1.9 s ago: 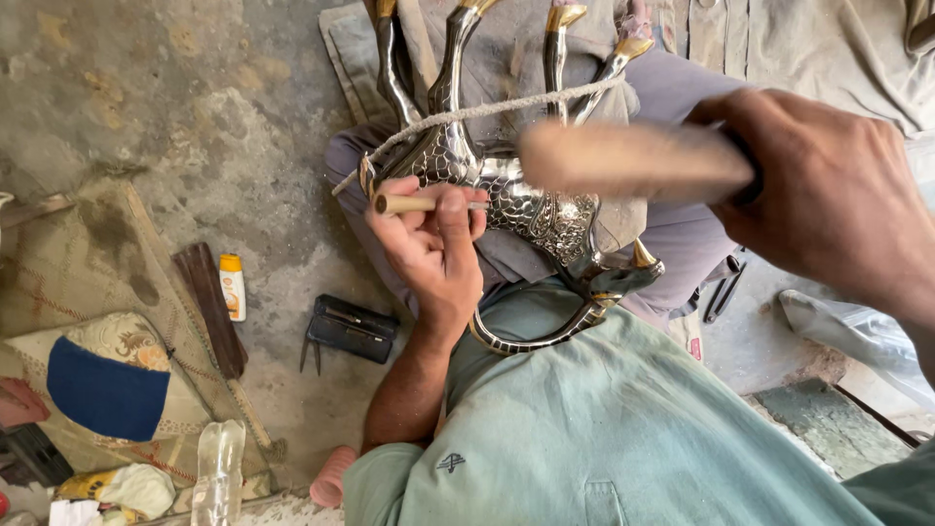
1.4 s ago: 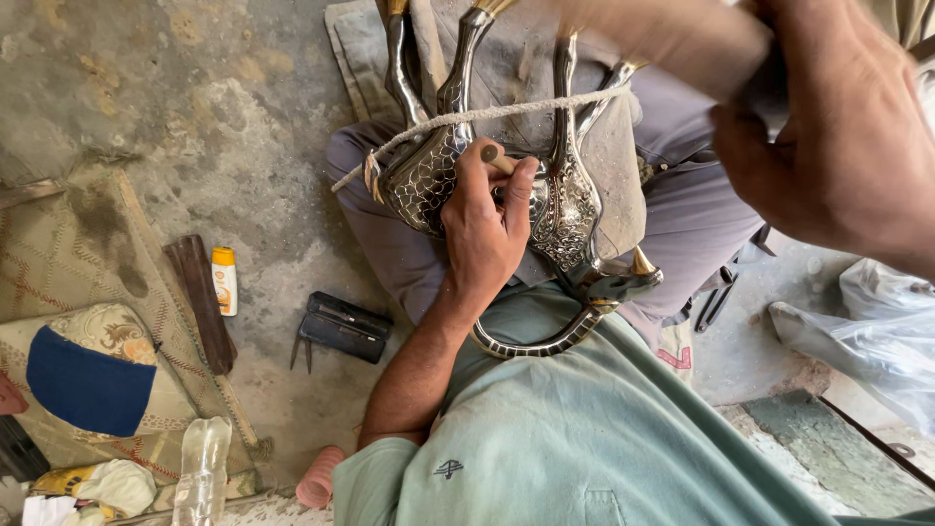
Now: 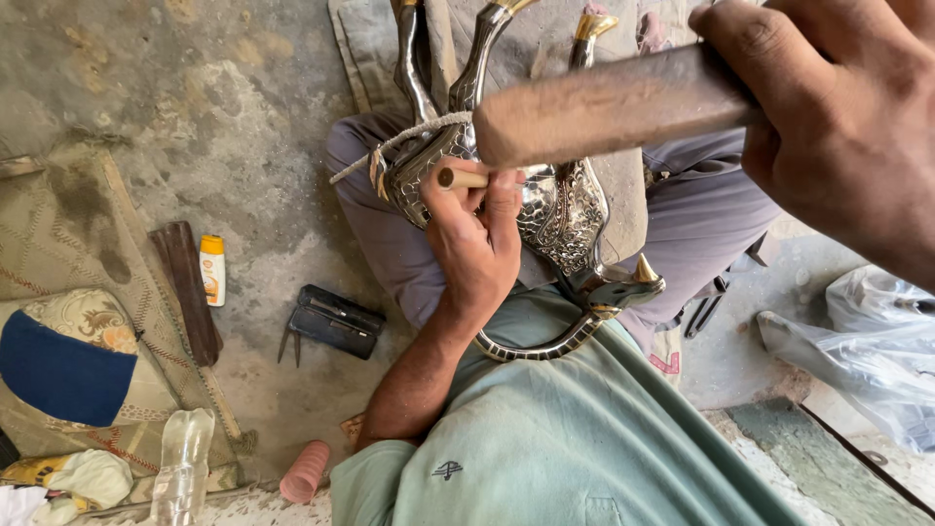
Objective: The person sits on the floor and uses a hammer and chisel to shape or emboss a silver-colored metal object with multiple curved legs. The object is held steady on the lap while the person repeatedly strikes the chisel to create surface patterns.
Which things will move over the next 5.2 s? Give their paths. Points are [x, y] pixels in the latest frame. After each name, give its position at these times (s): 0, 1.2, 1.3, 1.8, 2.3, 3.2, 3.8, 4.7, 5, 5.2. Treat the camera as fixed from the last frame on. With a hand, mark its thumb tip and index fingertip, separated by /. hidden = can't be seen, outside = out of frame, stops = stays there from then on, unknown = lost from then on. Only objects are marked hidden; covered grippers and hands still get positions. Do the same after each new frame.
wooden mallet stick: [687, 95] [639, 91] [650, 45] [645, 99] [666, 128] [660, 118] [650, 138] [657, 140] [671, 134] [657, 132]
small metal chisel: [476, 180] [496, 186] [496, 173] [500, 175] hidden hidden hidden hidden hidden hidden
left hand: [510, 176]/[490, 165] [521, 178]/[499, 163] [522, 178]/[500, 162] [521, 177]/[507, 168] [505, 190]/[484, 175] [517, 200]/[494, 184] [519, 203]/[501, 196] [523, 207]/[498, 185] [524, 209]/[504, 194] [522, 211]/[505, 200]
right hand: [742, 72]/[703, 20] [701, 65]/[674, 41] [717, 69]/[677, 23] [716, 113]/[688, 61] [736, 115]/[700, 86] [705, 107]/[687, 79] [698, 129]/[683, 82] [691, 115]/[706, 96] [707, 125]/[707, 87] [697, 132]/[694, 92]

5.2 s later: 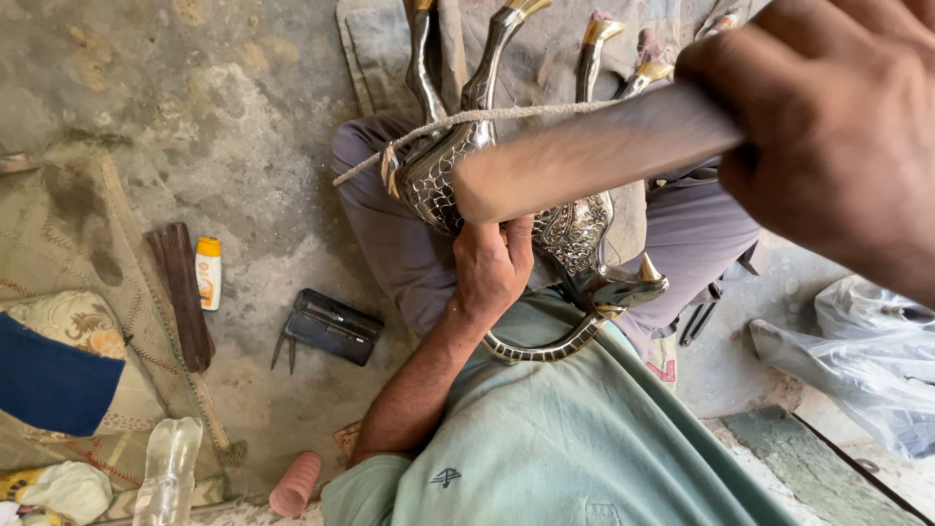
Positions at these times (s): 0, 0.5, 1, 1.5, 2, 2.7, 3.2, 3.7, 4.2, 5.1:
wooden mallet stick: [672, 129] [708, 87] [710, 135] [749, 193] [745, 175] [726, 175] [723, 199] [716, 196] [747, 148] [723, 140]
small metal chisel: hidden [508, 208] [486, 220] [537, 139] [618, 136] [627, 136] [627, 146] [624, 154] [595, 127] [603, 146]
left hand: [532, 208]/[515, 196] [537, 204]/[519, 193] [512, 220]/[503, 205] [556, 168]/[544, 132] [609, 173]/[622, 120] [615, 167]/[629, 122] [612, 174]/[632, 131] [604, 179]/[629, 137] [593, 167]/[595, 117] [601, 180]/[601, 136]
right hand: [712, 130]/[712, 89] [700, 120]/[706, 78] [774, 145]/[773, 119] [711, 245]/[739, 248] [718, 233]/[759, 188] [734, 217]/[761, 152] [736, 237]/[749, 176] [717, 251]/[751, 188] [743, 200]/[776, 147] [749, 169]/[772, 106]

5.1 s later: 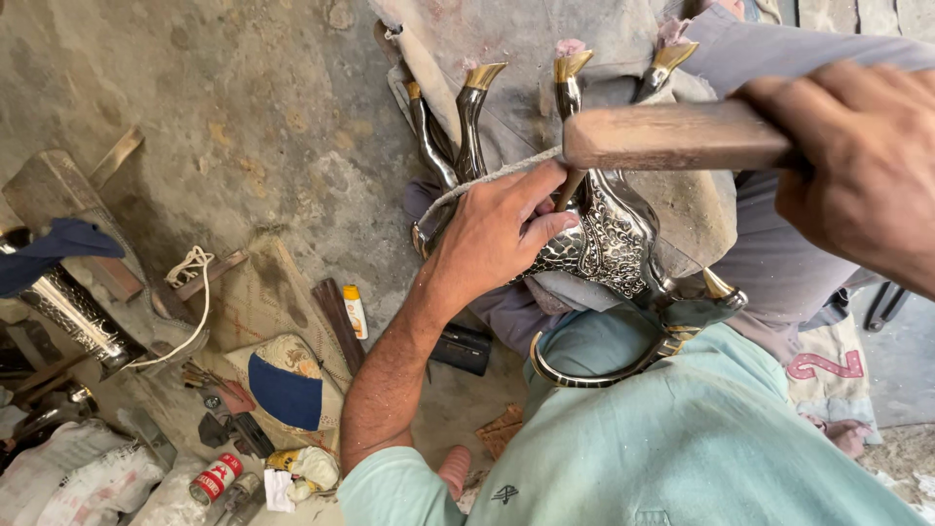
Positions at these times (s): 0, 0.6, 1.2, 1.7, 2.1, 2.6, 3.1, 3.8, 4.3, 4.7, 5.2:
wooden mallet stick: [730, 136] [733, 122] [750, 131] [795, 87] [718, 128] [634, 93] [611, 130] [592, 134] [592, 159] [606, 147] [644, 151]
small metal chisel: [568, 190] [569, 185] [567, 180] [560, 175] [483, 217] [481, 224] [489, 223] [493, 219] [498, 223] [498, 221] [505, 218]
left hand: [576, 224]/[562, 181] [572, 223]/[565, 178] [565, 218]/[564, 169] [561, 213]/[554, 163] [511, 229]/[482, 206] [510, 230]/[487, 218] [517, 230]/[497, 228] [520, 232]/[500, 225] [523, 231]/[501, 225] [523, 231]/[498, 216] [526, 232]/[496, 203]
right hand: [786, 159]/[783, 80] [765, 160]/[781, 81] [764, 184]/[764, 118] [726, 141]/[702, 139] [768, 154]/[759, 112] [656, 146]/[638, 83] [700, 129]/[621, 85] [674, 157]/[611, 97] [654, 158]/[582, 100] [702, 165]/[634, 105] [734, 171]/[685, 118]

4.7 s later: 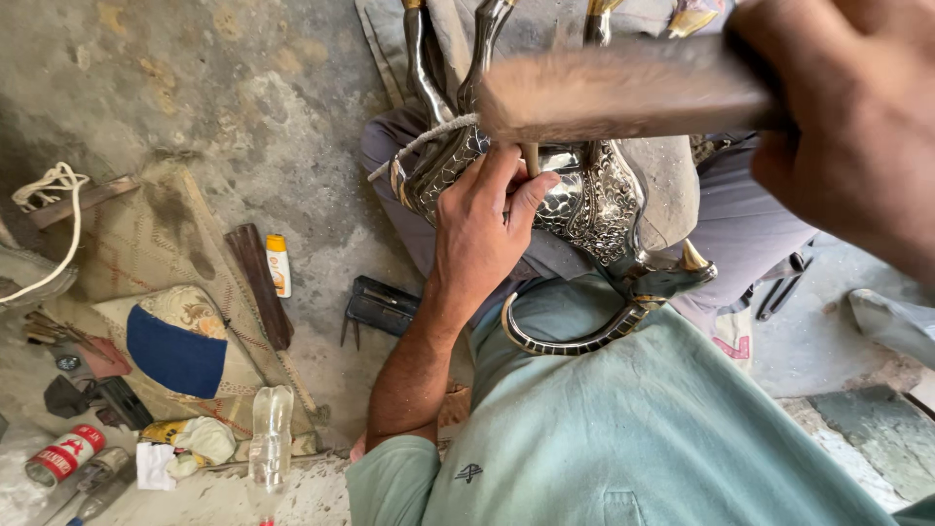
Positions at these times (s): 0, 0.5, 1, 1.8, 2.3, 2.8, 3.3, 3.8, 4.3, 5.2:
wooden mallet stick: [687, 88] [712, 102] [743, 120] [694, 132] [552, 166] [670, 155] [568, 142] [605, 146] [652, 135] [699, 101]
small metal chisel: [532, 162] [539, 159] [554, 148] [503, 207] [506, 199] [507, 199] [508, 200] [520, 201] [521, 197] [536, 176]
left hand: [558, 176]/[532, 156] [560, 179]/[534, 140] [568, 186]/[549, 144] [531, 211]/[509, 193] [534, 202]/[520, 206] [536, 206]/[520, 201] [537, 209]/[520, 193] [541, 207]/[528, 191] [545, 204]/[529, 197] [561, 191]/[535, 162]
right hand: [780, 120]/[746, 38] [803, 132]/[773, 69] [806, 139]/[814, 122] [684, 164]/[742, 124] [603, 146]/[624, 132] [624, 139]/[632, 124] [634, 145]/[620, 101] [656, 114]/[656, 109] [662, 131]/[667, 104] [721, 110]/[745, 73]

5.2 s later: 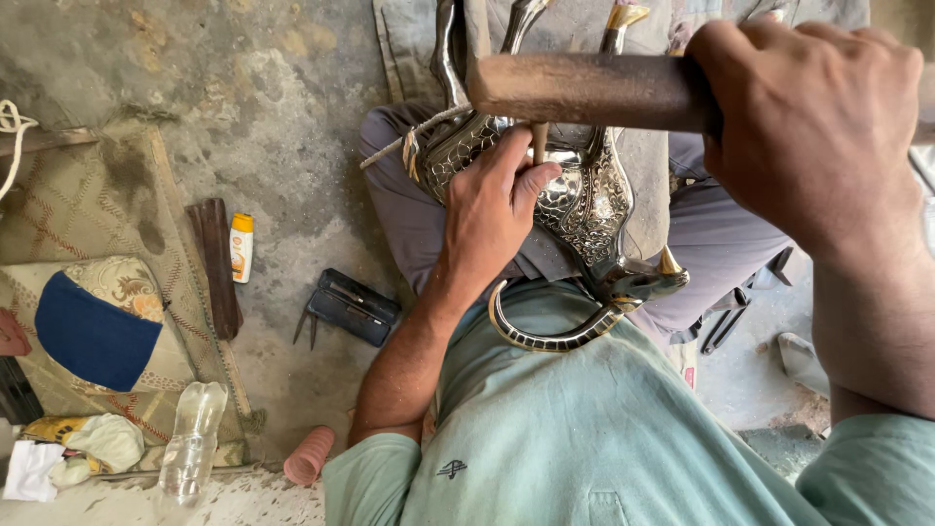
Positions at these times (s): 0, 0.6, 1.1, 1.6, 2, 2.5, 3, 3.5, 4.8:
wooden mallet stick: [687, 95] [616, 71] [768, 155] [731, 186] [786, 159] [761, 166] [776, 162] [749, 182] [814, 155]
small metal chisel: [539, 148] [517, 151] [529, 135] [589, 159] [593, 155] [599, 158] [599, 162] [592, 166] [613, 161]
left hand: [560, 163]/[540, 134] [542, 165]/[524, 157] [557, 165]/[537, 122] [586, 188]/[596, 135] [584, 184]/[592, 141] [587, 183]/[601, 143] [584, 189]/[603, 147] [587, 195]/[604, 149] [594, 194]/[621, 145]
right hand: [704, 105]/[726, 73] [671, 72]/[686, 53] [659, 181]/[688, 158] [746, 199]/[744, 133] [753, 207]/[796, 138] [757, 205]/[786, 145] [764, 204]/[789, 145] [760, 207]/[776, 159] [751, 210]/[789, 161]

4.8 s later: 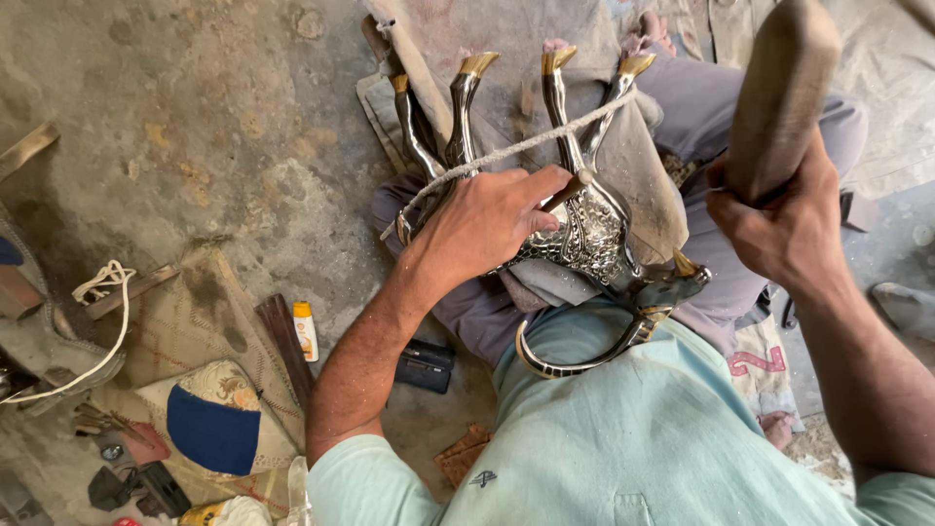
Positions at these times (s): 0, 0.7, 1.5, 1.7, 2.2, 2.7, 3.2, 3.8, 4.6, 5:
wooden mallet stick: [774, 124] [735, 176] [736, 203] [763, 190] [705, 196] [703, 198] [707, 167] [495, 154] [409, 220] [483, 174]
small metal chisel: [565, 193] [571, 200] [575, 205] [578, 203] [573, 197] [575, 200] [445, 229] [455, 225] [470, 234] hidden
left hand: [558, 227]/[567, 177] [558, 229]/[573, 183] [557, 231]/[578, 186] [560, 226]/[579, 186] [565, 217]/[583, 173] [565, 220]/[575, 182] [471, 229]/[443, 205] [481, 209]/[463, 220] [483, 218]/[466, 217] [487, 212]/[472, 219]
right hand: [727, 195]/[752, 136] [747, 209]/[762, 171] [737, 247]/[757, 199] [734, 235]/[764, 194] [733, 222]/[733, 180] [727, 214]/[728, 173] [694, 217]/[726, 148] [550, 131]/[463, 92] [450, 187]/[395, 158] [461, 174]/[411, 183]

